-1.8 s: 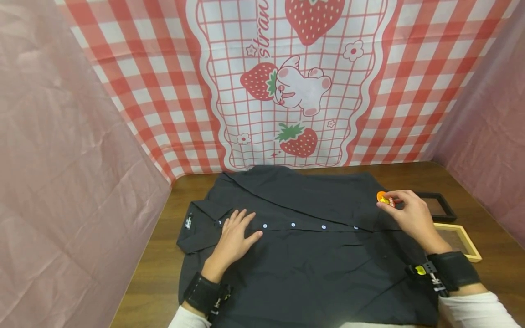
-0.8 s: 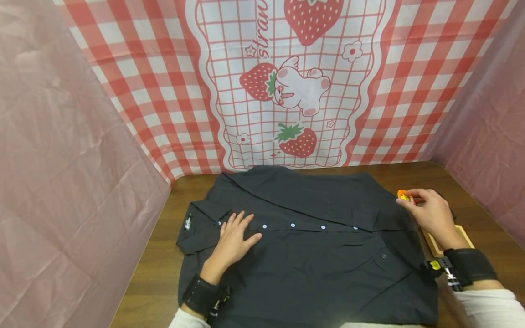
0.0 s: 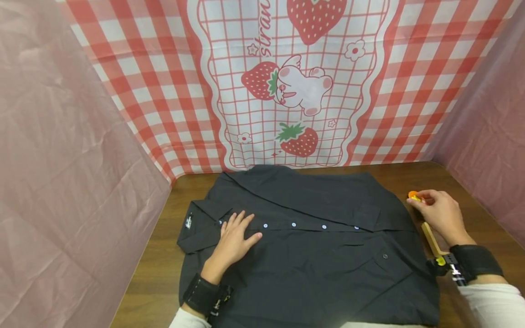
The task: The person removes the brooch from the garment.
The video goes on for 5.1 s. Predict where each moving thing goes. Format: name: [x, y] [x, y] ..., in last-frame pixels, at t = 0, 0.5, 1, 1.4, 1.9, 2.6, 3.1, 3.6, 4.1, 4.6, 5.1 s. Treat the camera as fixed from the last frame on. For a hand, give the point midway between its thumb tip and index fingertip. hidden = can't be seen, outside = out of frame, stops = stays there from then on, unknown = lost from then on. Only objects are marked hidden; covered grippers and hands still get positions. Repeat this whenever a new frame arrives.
orange round badge: [414, 197] [421, 198] [422, 201] [422, 204] stops
right hand: [415, 197] [422, 199] [423, 202] [425, 204] [427, 209] [427, 208] [427, 206] [429, 202] [430, 202] [424, 200] [421, 199]

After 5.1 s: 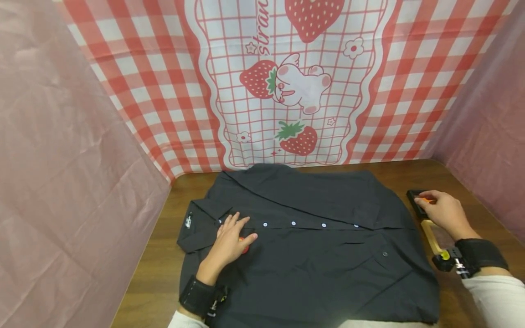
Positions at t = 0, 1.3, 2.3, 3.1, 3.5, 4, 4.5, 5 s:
right hand: [421, 197] [416, 191] [409, 191] [406, 188] [401, 187] [397, 187] [390, 187] [383, 188]

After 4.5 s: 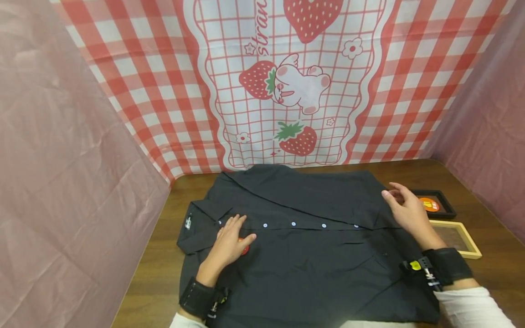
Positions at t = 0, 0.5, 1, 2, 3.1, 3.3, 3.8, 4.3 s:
right hand: [390, 187] [383, 188] [377, 189] [360, 191] [341, 193] [337, 193] [332, 194] [329, 195]

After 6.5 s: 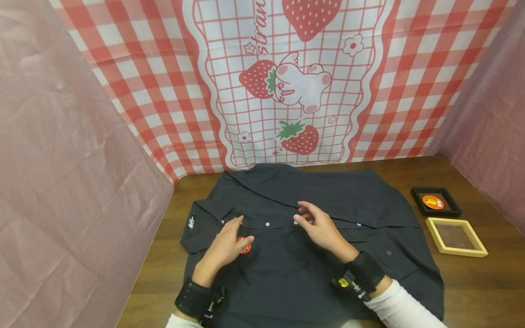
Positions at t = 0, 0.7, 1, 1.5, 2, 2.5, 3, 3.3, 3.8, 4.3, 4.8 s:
right hand: [301, 209] [294, 214] [292, 215] [286, 218] [279, 220] [271, 223] [266, 226] [263, 230] [259, 233] [254, 237] [249, 242]

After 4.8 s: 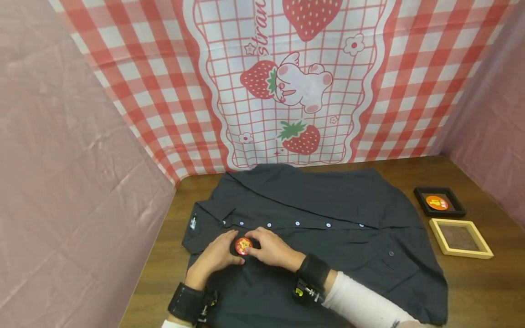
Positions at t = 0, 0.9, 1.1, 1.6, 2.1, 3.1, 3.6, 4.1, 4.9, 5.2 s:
red round badge with yellow star: [244, 246] [243, 246] [244, 247] [242, 247] [242, 246] [249, 246] [250, 248] [251, 249] [253, 244] [254, 242]

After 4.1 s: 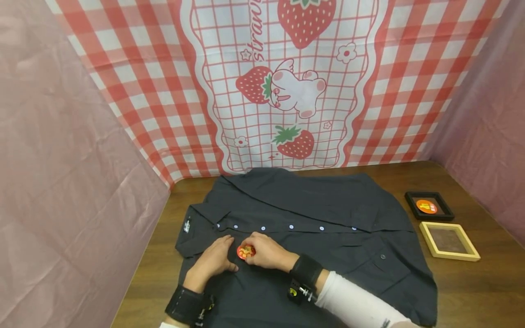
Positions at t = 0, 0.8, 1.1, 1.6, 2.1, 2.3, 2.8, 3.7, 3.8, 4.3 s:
red round badge with yellow star: [245, 251] [247, 247] [247, 245] [247, 243] [247, 243] [245, 242] [245, 238] stops
left hand: [241, 253] [245, 247] [246, 244] [248, 242] [249, 241] [249, 240] [249, 235] stops
right hand: [249, 253] [250, 250] [251, 247] [251, 246] [252, 245] [251, 243] [250, 239] stops

